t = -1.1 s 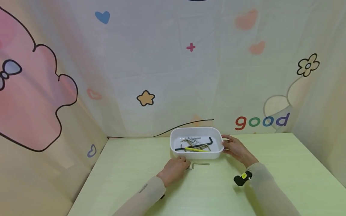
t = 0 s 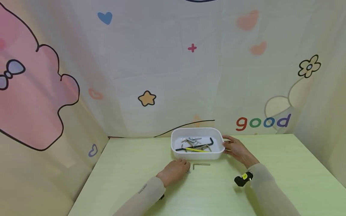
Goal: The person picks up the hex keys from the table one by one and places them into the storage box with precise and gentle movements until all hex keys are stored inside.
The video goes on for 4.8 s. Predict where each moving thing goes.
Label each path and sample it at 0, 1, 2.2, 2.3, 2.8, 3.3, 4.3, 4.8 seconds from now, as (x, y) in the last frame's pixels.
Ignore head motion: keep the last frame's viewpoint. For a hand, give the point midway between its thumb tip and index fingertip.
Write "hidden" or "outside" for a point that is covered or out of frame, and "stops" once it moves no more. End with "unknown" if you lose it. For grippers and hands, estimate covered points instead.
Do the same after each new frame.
left hand: (186, 165) (189, 163) (189, 147) (189, 146) (190, 140) (191, 136) (193, 134) (194, 137)

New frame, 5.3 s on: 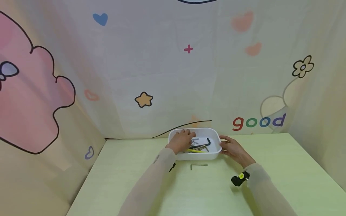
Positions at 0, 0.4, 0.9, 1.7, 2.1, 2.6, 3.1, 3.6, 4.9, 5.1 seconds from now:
long silver hex key: (198, 165) (198, 165) (198, 165) (198, 165) (201, 165) (204, 165) (204, 165) (202, 170) (201, 173) (200, 173)
left hand: (194, 137) (195, 140) (198, 144) (203, 156) (204, 163) (202, 167) (203, 166) (199, 166) stops

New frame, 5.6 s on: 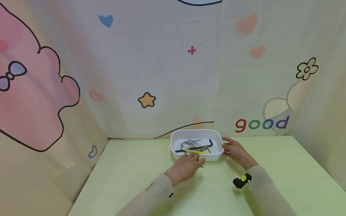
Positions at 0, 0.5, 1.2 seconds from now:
long silver hex key: (202, 167) (199, 155) hidden
left hand: (198, 160) (196, 150) unknown

